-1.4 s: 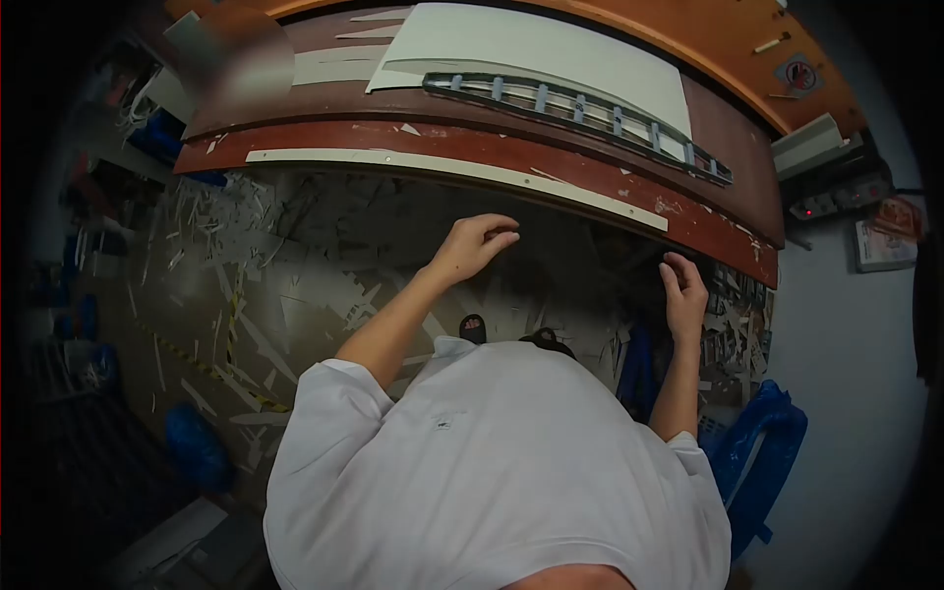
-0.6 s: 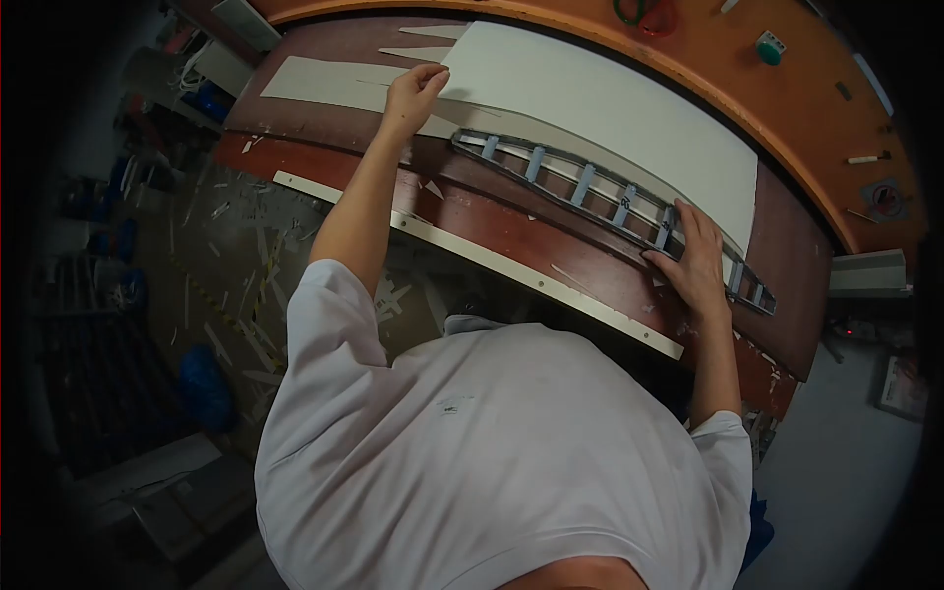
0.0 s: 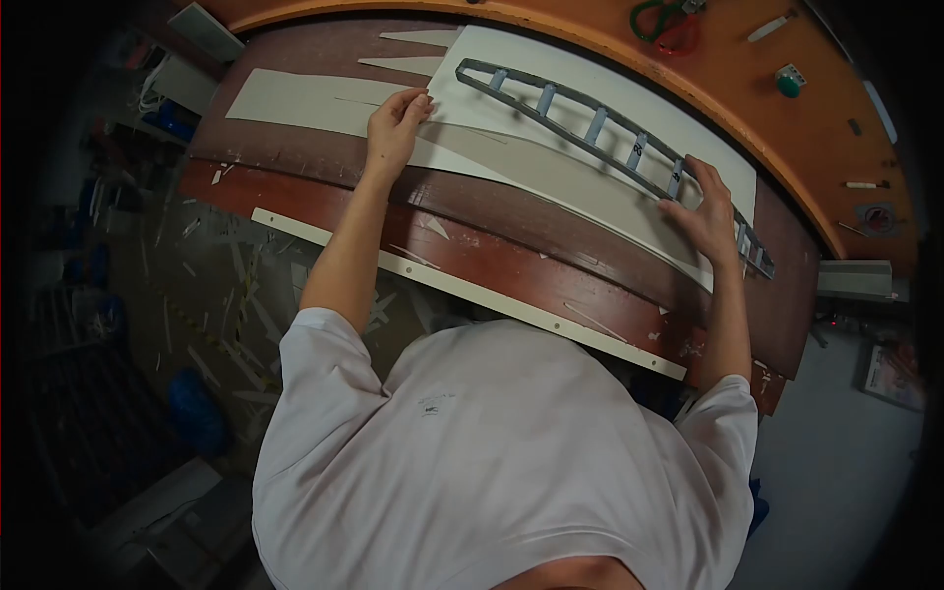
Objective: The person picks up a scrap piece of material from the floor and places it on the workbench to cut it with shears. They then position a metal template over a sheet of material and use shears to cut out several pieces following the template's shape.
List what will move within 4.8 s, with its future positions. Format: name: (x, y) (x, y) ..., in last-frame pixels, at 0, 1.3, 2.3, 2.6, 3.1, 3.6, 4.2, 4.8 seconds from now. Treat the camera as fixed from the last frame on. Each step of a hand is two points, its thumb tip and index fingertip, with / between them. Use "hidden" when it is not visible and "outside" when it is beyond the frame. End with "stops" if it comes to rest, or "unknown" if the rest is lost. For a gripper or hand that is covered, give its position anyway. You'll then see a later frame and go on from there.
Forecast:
ladder-shaped metal cutting die: (634, 153) (631, 160) (556, 145) (636, 164) (642, 172) (622, 151) (582, 132) (586, 133)
left hand: (422, 97)/(426, 93) (473, 109)/(447, 73) (446, 106)/(436, 70) (444, 106)/(434, 70) (446, 104)/(438, 69) (453, 109)/(429, 87) (435, 107)/(426, 92) (434, 105)/(427, 90)
right hand: (665, 203)/(688, 156) (743, 250)/(762, 238) (766, 280)/(774, 262) (759, 276)/(768, 257) (758, 278)/(769, 259) (748, 268)/(759, 248) (750, 261)/(764, 252) (754, 262)/(764, 253)

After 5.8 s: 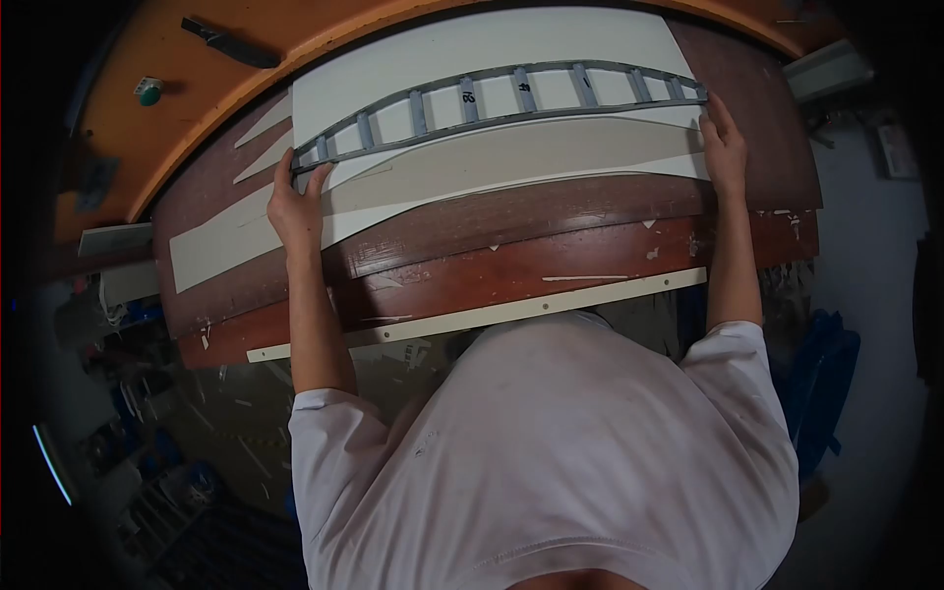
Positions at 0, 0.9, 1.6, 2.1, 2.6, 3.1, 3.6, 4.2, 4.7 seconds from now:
ladder-shaped metal cutting die: (497, 94) (472, 102) (472, 102) (472, 102) (472, 102) (472, 102) (472, 102) (472, 102) (455, 106)
reddish-brown sliding cutting board: (487, 209) (487, 209) (449, 172) (477, 165) (450, 165) (454, 173) (447, 193) (471, 207) (471, 207)
left hand: (326, 165)/(291, 153) (332, 249)/(291, 232) (404, 304)/(393, 313) (403, 300)/(393, 313) (394, 307)/(390, 319) (400, 301)/(391, 310) (382, 310)/(377, 307) (326, 133)/(297, 106) (328, 131)/(296, 104)
right hand: (706, 116)/(712, 95) (697, 205)/(699, 188) (639, 243)/(644, 237) (658, 243)/(654, 237) (679, 172)/(673, 164) (609, 300)/(615, 287) (604, 264)/(613, 267) (512, 184)/(518, 161) (374, 156)/(357, 120)

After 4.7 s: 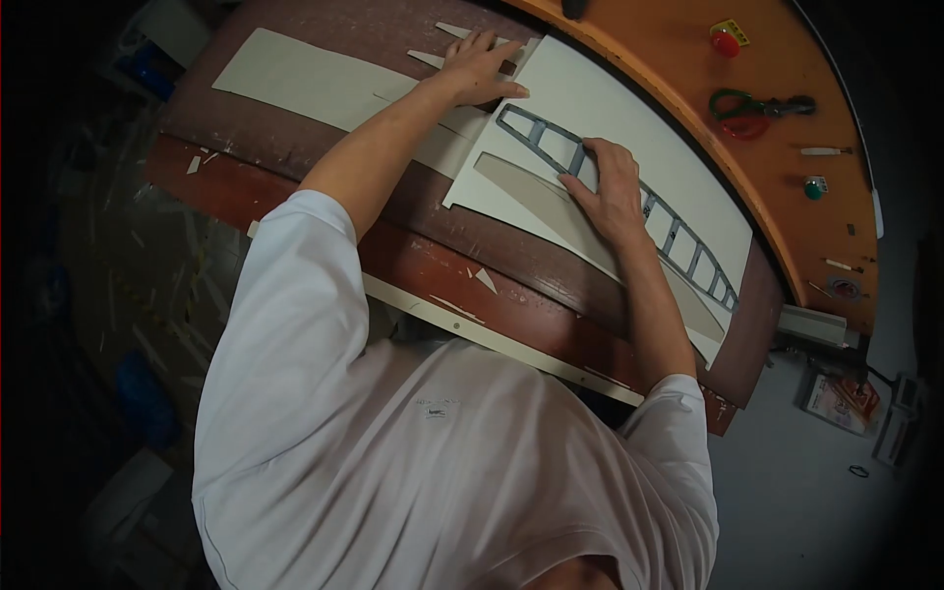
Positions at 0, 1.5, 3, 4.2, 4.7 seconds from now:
ladder-shaped metal cutting die: (634, 195) (858, 448) (652, 279) (664, 273) (664, 273)
bunch of curved white cut pieces: hidden (842, 510) outside (632, 526) (670, 557)
left hand: (522, 95)/(520, 43) (840, 534)/(871, 494) unknown
right hand: (568, 179)/(589, 143) (846, 492)/(864, 469) (584, 299)/(606, 259) (619, 539)/(623, 531) (647, 571)/(648, 565)

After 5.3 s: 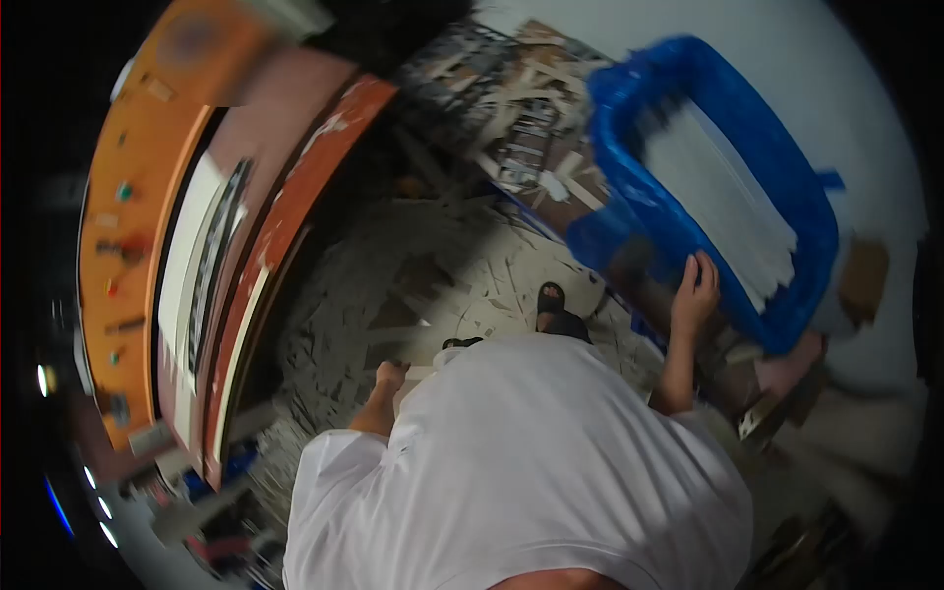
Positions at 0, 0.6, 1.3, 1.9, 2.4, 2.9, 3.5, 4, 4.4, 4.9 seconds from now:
ladder-shaped metal cutting die: (214, 265) (214, 265) (209, 286) (202, 212) (240, 135) (211, 196) stops
stack of white material sheets: (187, 265) (187, 265) (187, 265) (187, 265) (187, 265) (187, 265) (197, 266) (194, 259) (171, 234) (175, 234)
left hand: (411, 359)/(404, 365) (358, 395)/(360, 393) (293, 413)/(297, 411) (190, 388)/(193, 385) (178, 396)/(180, 398) (171, 421)/(177, 418) (179, 400)/(178, 403) stops
right hand: (692, 259)/(700, 251) (276, 314)/(266, 291) (213, 284)/(189, 266) (223, 219)/(210, 185) (277, 147)/(288, 105) (191, 353)/(180, 341) (191, 377)/(183, 370) (181, 373)/(177, 360) (111, 337)/(113, 327) (113, 341)/(116, 331)

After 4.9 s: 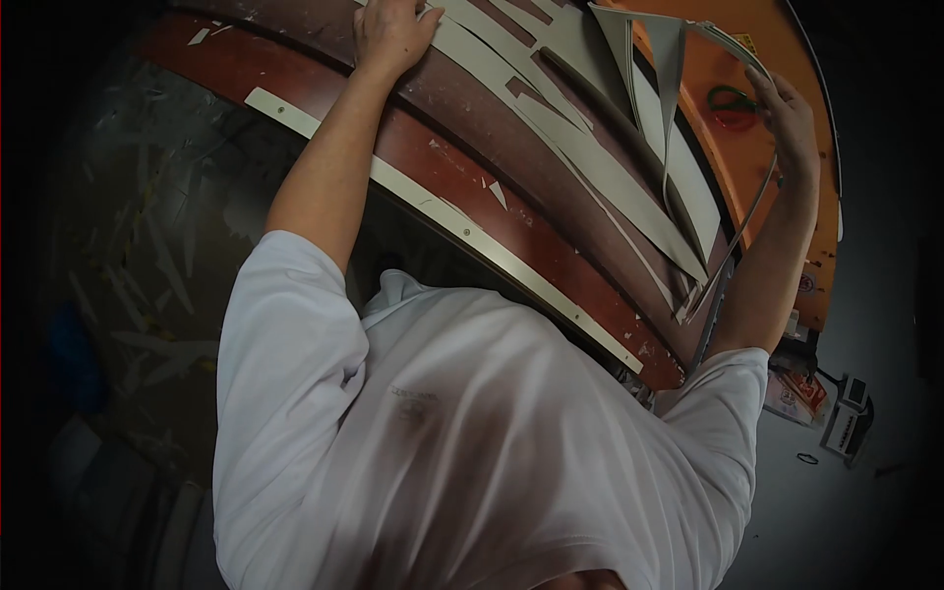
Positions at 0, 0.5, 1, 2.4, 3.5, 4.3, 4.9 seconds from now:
ladder-shaped metal cutting die: (715, 336) (715, 336) (715, 336) (713, 361) (724, 348) stops
stack of white material sheets: (671, 118) (648, 112) (614, 146) (611, 131) stops
green and red handled shears: (737, 106) (737, 106) (737, 106) (737, 106) (737, 106) (748, 222) (727, 330)
beige tapered scrap strip: (627, 88) (634, 93) (637, 208) (646, 237) (609, 193) (610, 222) (601, 215)
left hand: (448, 22)/outside (458, 33)/(448, 0) (447, 26)/outside (664, 225)/(664, 206) (664, 232)/(661, 215) (677, 256)/(675, 238) (703, 289)/(695, 272)
right hand: (751, 69)/(749, 87) (699, 74)/(698, 77) (679, 212)/(688, 201) (697, 354)/(712, 361) (741, 115)/(739, 125) (742, 227)/(746, 216) (728, 340)/(714, 324)

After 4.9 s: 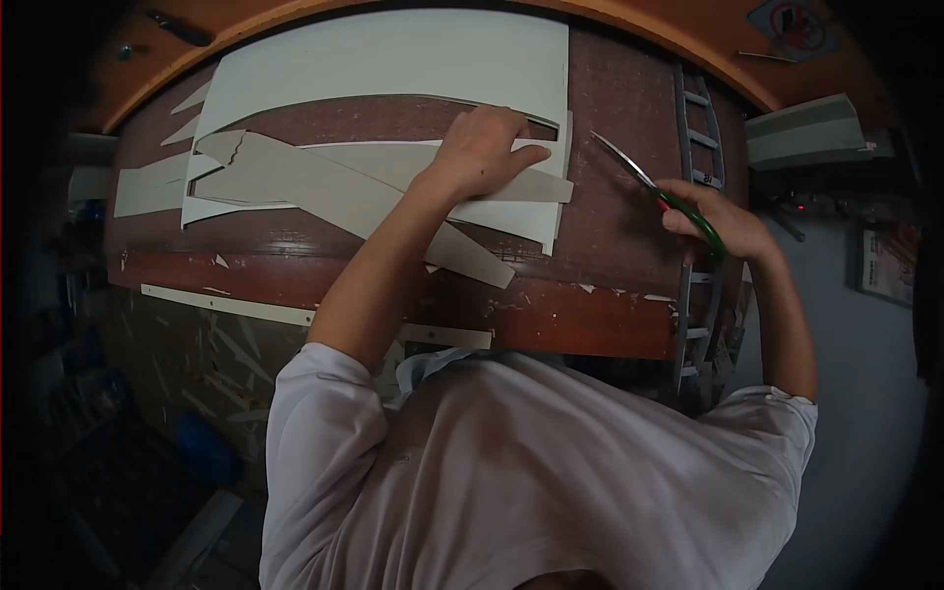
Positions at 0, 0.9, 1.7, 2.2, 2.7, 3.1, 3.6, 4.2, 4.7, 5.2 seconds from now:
stack of white material sheets: (383, 71) (383, 71) (383, 71) (369, 64) (306, 62) (285, 61) (288, 64) (293, 80) (273, 92) (259, 97)
green and red handled shears: (661, 196) (619, 134) (663, 151) (276, 125) (173, 149) (163, 152) (176, 146) outside stops
beige tapered scrap strip: (347, 195) (347, 195) (347, 195) (347, 195) (347, 195) (347, 195) (347, 195) (347, 195) (347, 195) (325, 151)
left hand: (543, 153)/(517, 137) (546, 147)/(525, 128) (424, 112)/(397, 89) (192, 155)/(195, 163) (180, 161)/(186, 168) (178, 160)/(182, 159) (182, 159)/(187, 161) (180, 158)/(187, 159) (184, 158)/(191, 158) (168, 163)/(170, 154)
right hand: (659, 219)/(652, 195) (621, 142)/(599, 144) (650, 182)/(645, 161) (283, 159)/(310, 124) (172, 154)/(212, 145) (164, 154)/(199, 148) (189, 154)/(203, 150) (255, 22)/outside (263, 122)/(277, 47) (292, 224)/(300, 167)

